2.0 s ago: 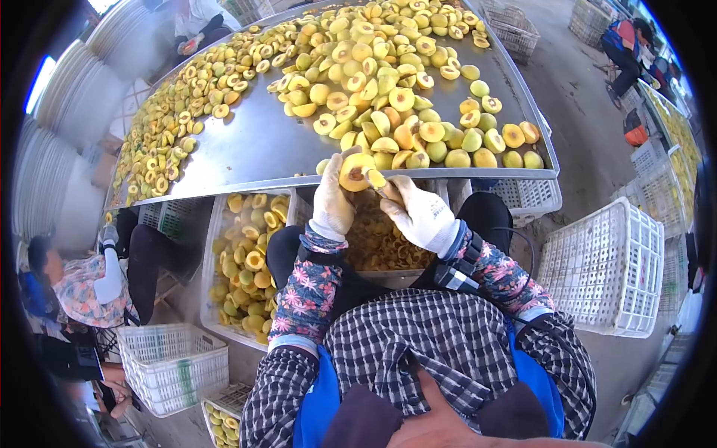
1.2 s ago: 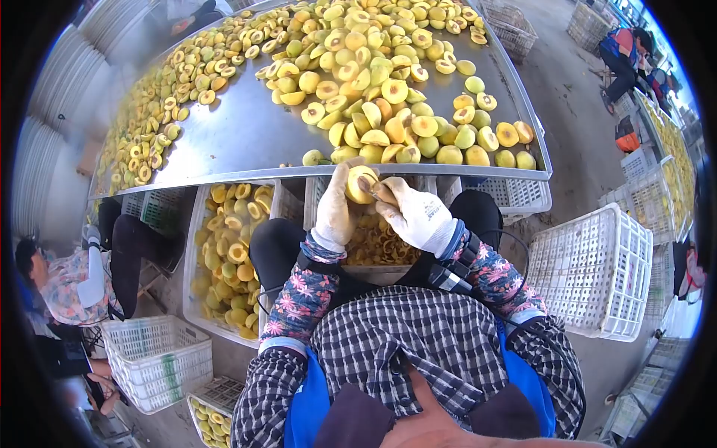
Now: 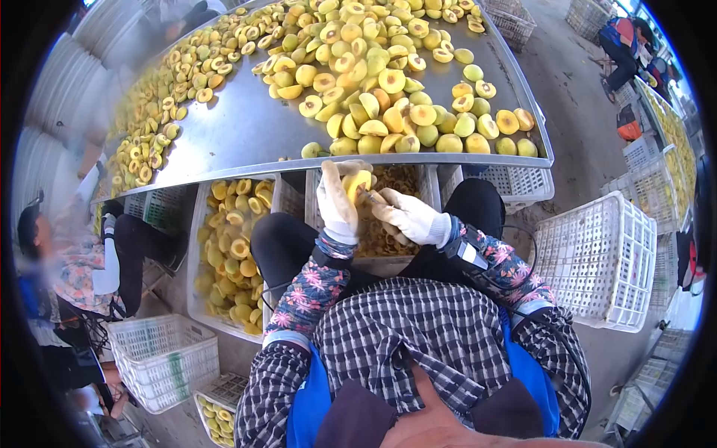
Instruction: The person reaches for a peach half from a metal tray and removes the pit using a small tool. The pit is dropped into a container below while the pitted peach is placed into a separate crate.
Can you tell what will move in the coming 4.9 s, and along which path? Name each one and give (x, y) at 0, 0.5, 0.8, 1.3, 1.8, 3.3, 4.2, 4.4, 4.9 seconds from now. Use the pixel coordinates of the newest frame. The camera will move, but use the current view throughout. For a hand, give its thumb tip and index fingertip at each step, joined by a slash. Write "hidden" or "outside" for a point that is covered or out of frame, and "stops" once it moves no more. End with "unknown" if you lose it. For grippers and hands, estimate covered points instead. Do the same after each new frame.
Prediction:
small pitting knife: (374, 198) (376, 199) (375, 202) (376, 202) (375, 201) (377, 202) (397, 212) (389, 203) (364, 180)
yellow peach half: (357, 186) (363, 187) (369, 188) (370, 185) (372, 187) (340, 185) hidden hidden hidden
greenish peach half: (311, 150) (311, 150) (311, 150) (311, 150) (311, 150) (311, 150) (314, 130) (292, 130) (348, 167)
left hand: (325, 163)/(356, 172) (335, 159)/(362, 171) (355, 166)/(365, 171) (359, 157)/(370, 170) (360, 156)/(371, 171) (307, 157)/(329, 161) (314, 138)/(308, 131) (280, 124)/(294, 113) (310, 145)/(348, 144)
right hand: (374, 212)/(378, 214) (378, 213)/(380, 202) (378, 217)/(382, 208) (378, 213)/(372, 213) (375, 215)/(371, 211) (386, 219)/(376, 219) (402, 227)/(408, 219) (395, 222)/(398, 211) (369, 200)/(372, 175)

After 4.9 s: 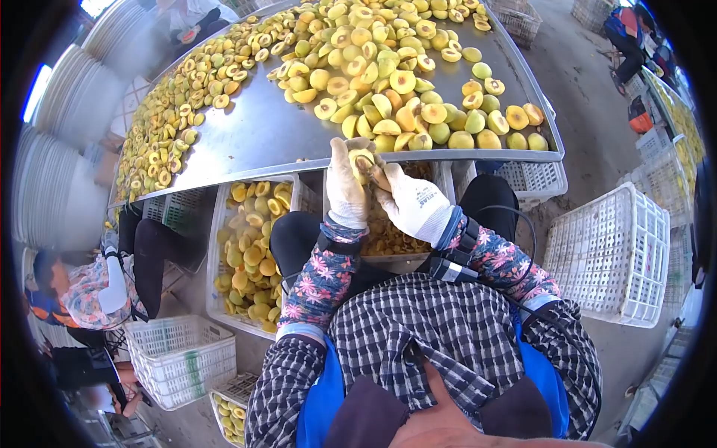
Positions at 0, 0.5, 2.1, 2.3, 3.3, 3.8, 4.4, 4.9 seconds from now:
small pitting knife: (378, 176) (382, 188) (415, 211) (408, 206) (363, 175) (371, 180) (380, 186) (383, 179)
yellow peach half: hidden hidden hidden hidden (347, 164) (351, 170) (354, 157) (361, 159)
left hand: (325, 144)/(362, 143) (327, 157)/(364, 151) (360, 123)/(355, 111) (316, 123)/(315, 112) (317, 153)/(344, 139) (334, 166)/(352, 153) (346, 152)/(358, 150) (355, 153)/(362, 151)
right hand: (383, 196)/(385, 172) (386, 206)/(390, 191) (426, 219)/(412, 198) (418, 216)/(411, 191) (367, 188)/(372, 167) (373, 196)/(371, 181) (379, 193)/(374, 182) (386, 194)/(381, 182)

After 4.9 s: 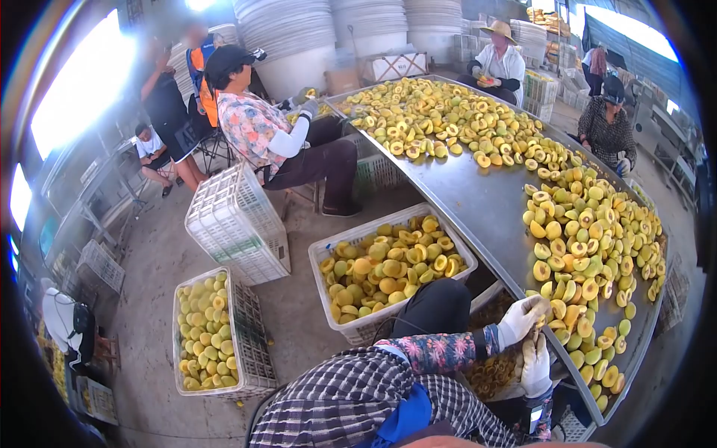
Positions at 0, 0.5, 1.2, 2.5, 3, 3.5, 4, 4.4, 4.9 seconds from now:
small pitting knife: (536, 334) (532, 338) hidden (507, 374) (508, 376) (549, 328) (528, 335) (529, 343) (531, 344)
yellow peach half: (542, 310) (541, 316) (538, 331) hidden hidden hidden hidden hidden hidden
yellow peach half: hidden hidden hidden hidden (552, 284) (538, 304) (533, 321) (534, 329) (538, 331)
left hand: (545, 304)/(546, 307) (553, 309)/(543, 325) (546, 323)/(547, 331) (563, 287)/(554, 285) (552, 290)/(553, 290) (535, 273)/(549, 290) (543, 280)/(548, 313) (544, 293)/(542, 318) (548, 293)/(542, 320)
right hand: (529, 343)/(531, 334) (524, 347)/(527, 344) (528, 346)/(524, 348) (503, 383)/(512, 371) (502, 384)/(513, 369) (542, 340)/(555, 327) (522, 348)/(534, 341) (523, 352)/(534, 342) (534, 347)/(517, 354)

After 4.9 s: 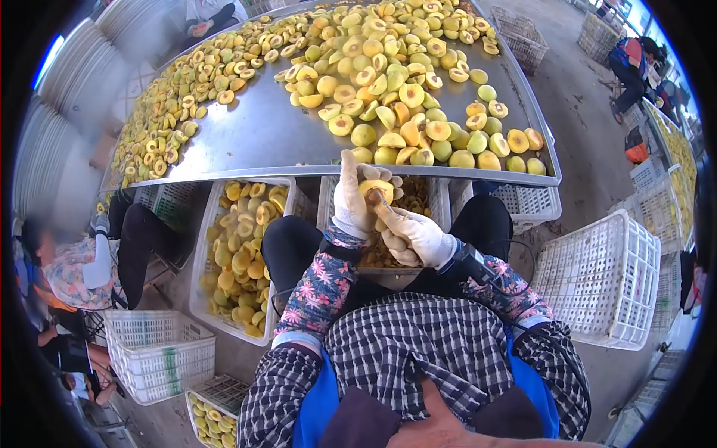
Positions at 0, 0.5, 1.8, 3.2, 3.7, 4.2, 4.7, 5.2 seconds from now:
small pitting knife: (383, 209) (391, 215) (409, 227) (410, 235) (415, 235) (423, 228) (384, 188) (364, 197)
yellow peach half: (361, 156) (361, 156) hidden hidden hidden (359, 137) (344, 170) (348, 183)
left hand: (343, 154)/(371, 178) (372, 158)/(391, 187) (370, 161)/(356, 146) (363, 156)/(355, 148) (359, 150)/(360, 144) (360, 147)/(359, 134) (299, 148)/(331, 139) (311, 158)/(345, 160)
right hand: (388, 210)/(381, 229) (398, 212)/(393, 237) (422, 236)/(409, 218) (421, 244)/(409, 225) (418, 244)/(412, 223) (421, 244)/(418, 216) (385, 207)/(389, 185) (370, 213)/(378, 197)

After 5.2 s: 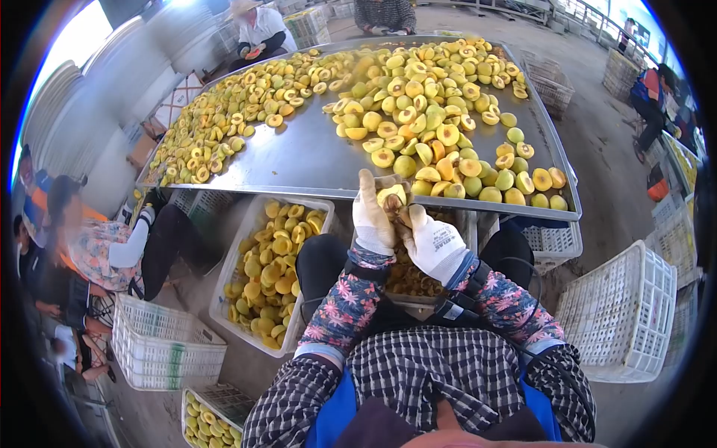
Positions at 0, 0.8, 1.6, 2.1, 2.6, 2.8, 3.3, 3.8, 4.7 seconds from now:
small pitting knife: (401, 217) (420, 231) (440, 236) (447, 242) (450, 208) (423, 194) (412, 218) (423, 225) (445, 249)
yellow peach half: (391, 198) (415, 203) (341, 205) hidden hidden hidden hidden hidden hidden
yellow peach half: hidden hidden hidden (426, 174) (406, 178) (399, 185) (399, 205) (415, 205) hidden
left hand: (359, 176)/(387, 183) (409, 178)/(424, 201) (322, 184)/(341, 186) (424, 185)/(426, 161) (394, 162)/(409, 158) (387, 175)/(401, 161) (384, 178)/(406, 184) (403, 182)/(417, 187) (356, 186)/(351, 184)
right hand: (405, 232)/(413, 218) (415, 239)/(419, 223) (449, 241)/(441, 243) (448, 253)/(450, 246) (449, 224)/(449, 213) (423, 214)/(430, 200) (417, 238)/(424, 219) (422, 234)/(418, 237) (449, 264)/(451, 256)

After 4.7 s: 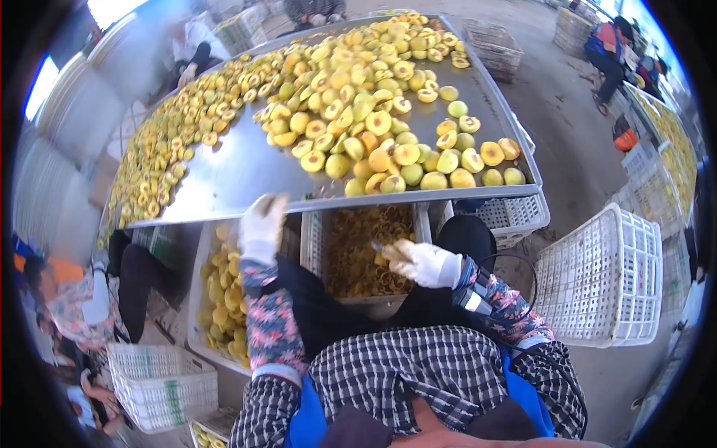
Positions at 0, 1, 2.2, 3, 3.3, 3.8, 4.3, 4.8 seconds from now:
small pitting knife: (388, 251) (398, 225) (410, 220) (346, 225) (345, 226) (354, 237) (353, 241) (352, 247)
yellow-green peach half: (355, 188) (283, 180) (340, 173) (327, 213) (329, 215) (338, 228) (339, 228) (346, 232)
left hand: (283, 201)/(280, 198) (292, 172)/(286, 167) (343, 174)/(340, 158) (299, 206)/(315, 191) (295, 210)/(323, 190) (306, 203)/(342, 209) (307, 195)/(348, 211) (320, 201)/(351, 222)
right hand: (392, 267)/(396, 256) (399, 237)/(394, 228) (408, 236)/(402, 229) (348, 239)/(355, 217) (352, 243)/(351, 219) (360, 253)/(359, 232) (357, 259)/(357, 239) (353, 253)/(352, 265)

